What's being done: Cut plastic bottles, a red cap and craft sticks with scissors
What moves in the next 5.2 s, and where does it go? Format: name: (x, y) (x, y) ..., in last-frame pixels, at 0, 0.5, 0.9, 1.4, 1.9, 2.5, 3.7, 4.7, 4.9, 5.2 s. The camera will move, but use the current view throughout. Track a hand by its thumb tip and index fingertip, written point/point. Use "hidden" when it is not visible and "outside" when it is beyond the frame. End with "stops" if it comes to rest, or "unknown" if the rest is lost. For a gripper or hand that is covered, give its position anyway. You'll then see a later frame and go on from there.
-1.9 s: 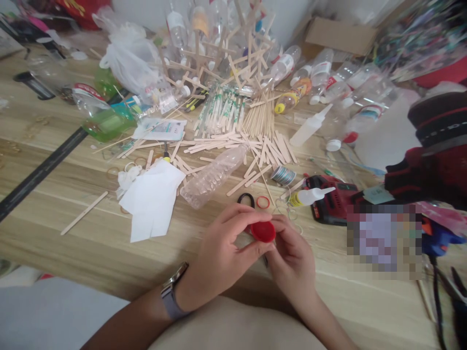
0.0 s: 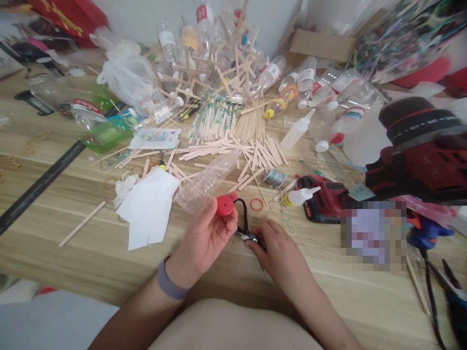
red bottle cap: (225, 205) (234, 218) (244, 224) (247, 224) (252, 224) (252, 225) (255, 228) stops
black scissors: (250, 231) (277, 226) (276, 227) (275, 229) (279, 229) (285, 229) (283, 232) (293, 234) stops
left hand: (222, 192)/(233, 196) (232, 203)/(242, 217) (242, 211)/(247, 229) (254, 219)/(254, 219) (261, 235)/(258, 213) (258, 228)/(259, 218) (262, 231)/(261, 221) (256, 226)/(260, 219) stops
right hand: (250, 237)/(254, 239) (267, 231)/(268, 236) (261, 226)/(267, 230) (259, 229)/(267, 231) (264, 230)/(269, 232) (269, 230)/(274, 227) (263, 231)/(266, 228) (272, 231)/(277, 233) (270, 232)/(275, 235) (270, 233)/(276, 231)

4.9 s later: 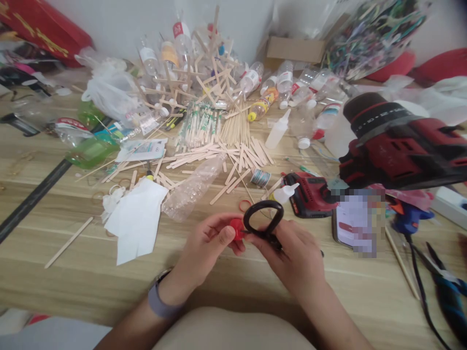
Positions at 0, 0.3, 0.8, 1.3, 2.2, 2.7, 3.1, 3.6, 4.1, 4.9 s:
left hand: (235, 227)/(244, 220) (237, 229)/(244, 220) (242, 236)/(243, 220) (244, 243)/(243, 224) (243, 238)/(244, 221) (240, 232)/(245, 222) (242, 237)/(244, 222) (245, 244)/(241, 227) (245, 238)/(242, 220) (244, 243)/(242, 224)
right hand: (249, 231)/(258, 234) (250, 233)/(259, 230) (245, 229)/(249, 230) (248, 228)/(253, 231) (244, 232)/(247, 240) (250, 234)/(251, 231) (243, 232)/(251, 246) (245, 230)/(248, 237) stops

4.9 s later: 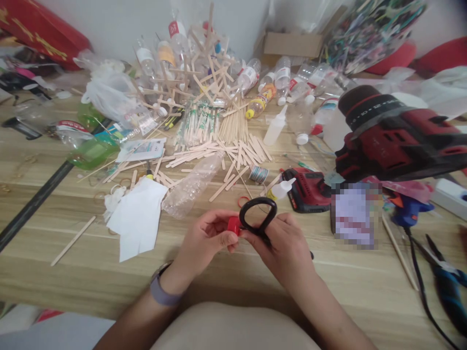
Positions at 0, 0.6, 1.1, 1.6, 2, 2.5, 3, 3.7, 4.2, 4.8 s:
red bottle cap: (233, 226) (231, 223) (233, 223) (235, 225) (237, 226) (236, 225) (216, 206) (230, 223) (236, 222) (238, 222)
left hand: (241, 237)/(239, 219) (238, 236)/(231, 218) (233, 231)/(237, 211) (238, 233)/(240, 213) (240, 237)/(241, 223) (241, 233)/(240, 218) (217, 205)/(220, 206) (230, 211)/(235, 226) (239, 226)/(240, 212) (240, 228)/(242, 211)
right hand: (244, 228)/(248, 230) (246, 219)/(259, 237) (244, 226)/(246, 232) (241, 229)/(246, 232) (238, 226)/(251, 244) (240, 224)/(248, 236) (244, 216)/(255, 232) (239, 225)/(245, 226) (239, 221)/(240, 229) (239, 221)/(252, 237)

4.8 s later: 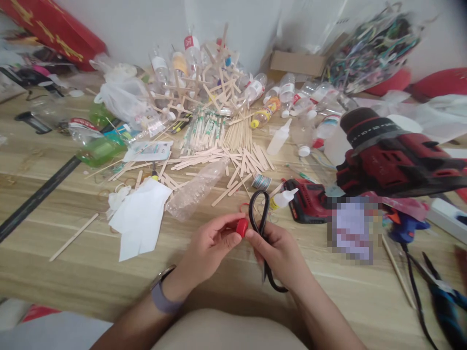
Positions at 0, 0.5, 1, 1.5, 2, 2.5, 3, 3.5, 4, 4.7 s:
red bottle cap: (242, 227) (238, 228) (232, 221) (235, 226) (236, 229) stops
left hand: (244, 234)/(245, 217) (243, 230)/(242, 220) (233, 220)/(233, 212) (234, 214)/(238, 222) (241, 221)/(240, 223) (240, 229)/(238, 221) (242, 233)/(237, 222) (240, 233)/(238, 223) (236, 231)/(237, 219) (241, 229)/(240, 222)
right hand: (243, 227)/(254, 243) (244, 229)/(248, 236) (248, 226)/(257, 243) (246, 230)/(248, 236) (243, 231)/(247, 234) (241, 229)/(246, 240) (247, 231)/(249, 237) (243, 230)/(247, 240) (251, 227)/(263, 249) (243, 234)/(244, 236)

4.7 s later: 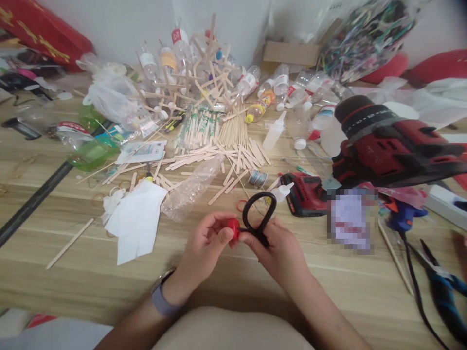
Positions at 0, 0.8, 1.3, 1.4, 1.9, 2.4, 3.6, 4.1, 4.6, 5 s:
red bottle cap: (233, 228) (226, 219) (229, 224) (229, 224) (231, 229) (232, 231) (235, 225) (203, 280) (255, 232) (211, 257)
black scissors: (260, 230) (259, 232) (252, 229) (252, 229) (250, 231) (247, 231) (267, 229) (329, 252) (315, 264) (287, 262)
left hand: (236, 227)/(236, 220) (224, 211)/(227, 219) (227, 215)/(224, 224) (228, 216)/(226, 221) (232, 221)/(236, 224) (234, 222)/(232, 232) (231, 224)/(236, 214) (205, 282)/(206, 274) (255, 241)/(261, 232) (210, 262)/(216, 251)
right hand: (239, 232)/(241, 234) (238, 229)/(244, 240) (238, 227)/(240, 236) (238, 227)/(241, 237) (236, 233)/(243, 234) (237, 231)/(245, 238) (250, 223)/(256, 241) (305, 249)/(315, 272) (298, 262)/(298, 269) (275, 264)/(284, 269)

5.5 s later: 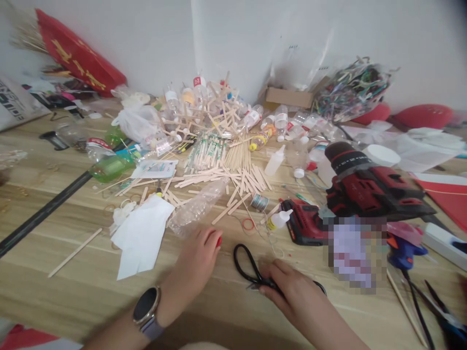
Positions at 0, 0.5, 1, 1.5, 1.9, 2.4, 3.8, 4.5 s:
red bottle cap: (218, 241) (193, 233) stops
black scissors: (261, 280) (258, 277) (260, 265) (272, 251) (267, 257) (272, 256) (263, 265) (256, 261)
wooden craft stick: (225, 212) (225, 212) (228, 210) (231, 252) (233, 247) (242, 261) (239, 261) (236, 261)
left hand: (213, 244)/(223, 234) (216, 221)/(226, 230) (215, 217)/(218, 221) (215, 254)/(218, 259) (211, 258)/(221, 249) (225, 266)/(231, 261) (229, 274)/(235, 265) (230, 274)/(235, 265)
right hand: (265, 283)/(262, 283) (260, 276)/(261, 287) (263, 270)/(260, 270) (274, 261)/(271, 259) (269, 263)/(267, 257) (268, 260)/(269, 253) (257, 263)/(264, 268) (251, 263)/(258, 263)

